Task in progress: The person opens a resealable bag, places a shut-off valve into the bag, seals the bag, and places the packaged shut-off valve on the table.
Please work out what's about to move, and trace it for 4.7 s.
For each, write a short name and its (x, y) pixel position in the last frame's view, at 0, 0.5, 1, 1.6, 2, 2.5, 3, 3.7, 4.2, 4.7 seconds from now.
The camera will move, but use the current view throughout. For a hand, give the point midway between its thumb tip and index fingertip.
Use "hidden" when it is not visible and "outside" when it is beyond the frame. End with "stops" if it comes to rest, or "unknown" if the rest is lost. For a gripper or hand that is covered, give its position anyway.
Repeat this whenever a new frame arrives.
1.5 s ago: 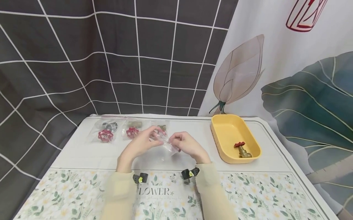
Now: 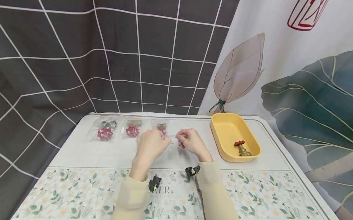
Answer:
left hand: (162, 143) (167, 145) (171, 138) (164, 133) (167, 139) stops
right hand: (179, 138) (180, 137) (180, 138) (180, 139) (181, 138) (182, 136) (188, 132) (229, 126) (243, 131) (241, 138)

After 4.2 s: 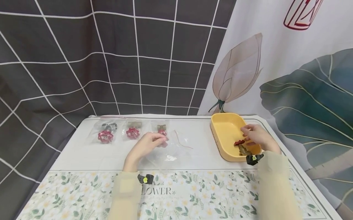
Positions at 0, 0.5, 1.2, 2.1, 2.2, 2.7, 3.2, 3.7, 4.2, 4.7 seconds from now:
brass shut-off valve with red handwheel: (243, 149) (242, 148) (242, 149) (230, 126) (225, 125) (199, 128) (185, 134) (182, 136) stops
right hand: (243, 130) (241, 138) (237, 145) (232, 116) (228, 114) (204, 117) (190, 124) (186, 127) (183, 130) (184, 131)

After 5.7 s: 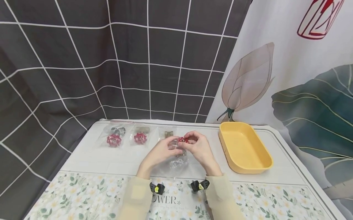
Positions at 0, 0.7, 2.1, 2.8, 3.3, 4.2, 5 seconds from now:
clear resealable plastic bag: (178, 157) (178, 157) (181, 155) (186, 155) stops
brass shut-off valve with red handwheel: (182, 147) (183, 150) (181, 159) (188, 159) stops
left hand: (185, 145) (184, 143) (179, 140) (176, 140) (177, 141) (180, 141) (181, 142)
right hand: (183, 142) (186, 139) (197, 148) (205, 148) (204, 145) (181, 140) (182, 145)

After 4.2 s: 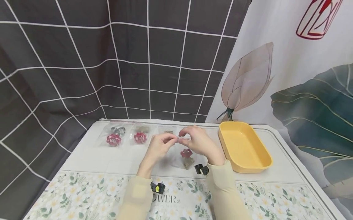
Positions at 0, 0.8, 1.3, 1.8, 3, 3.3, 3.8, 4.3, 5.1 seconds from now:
right hand: (181, 140) (182, 144) (182, 144) (185, 144) (182, 144) (182, 143) (182, 144) (186, 143) (188, 144)

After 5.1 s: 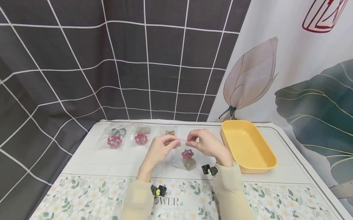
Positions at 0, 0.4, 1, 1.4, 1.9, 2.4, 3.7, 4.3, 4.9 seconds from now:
right hand: (189, 146) (190, 145) (194, 148) (193, 148) (195, 147) (196, 149) (198, 150) (199, 149) (203, 150)

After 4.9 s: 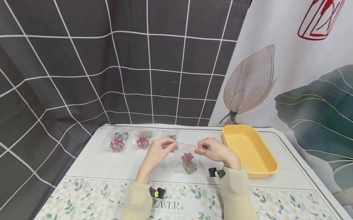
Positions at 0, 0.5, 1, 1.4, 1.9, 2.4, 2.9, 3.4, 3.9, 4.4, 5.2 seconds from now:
clear resealable plastic bag: (188, 158) (188, 159) (188, 158) (187, 158) (187, 158) (187, 157) (187, 155) (186, 155) (188, 150) (193, 139) (195, 139)
brass shut-off valve with red handwheel: (189, 163) (189, 163) (189, 163) (188, 163) (188, 164) (188, 163) (187, 162) (187, 162) (189, 154) (195, 146) (196, 145)
left hand: (179, 144) (178, 145) (179, 145) (178, 144) (178, 144) (177, 142) (181, 156) (181, 155) (184, 146) (190, 138) (192, 139)
right hand: (203, 153) (203, 154) (205, 152) (206, 154) (206, 152) (204, 151) (200, 148) (189, 153) (192, 143) (198, 135) (202, 136)

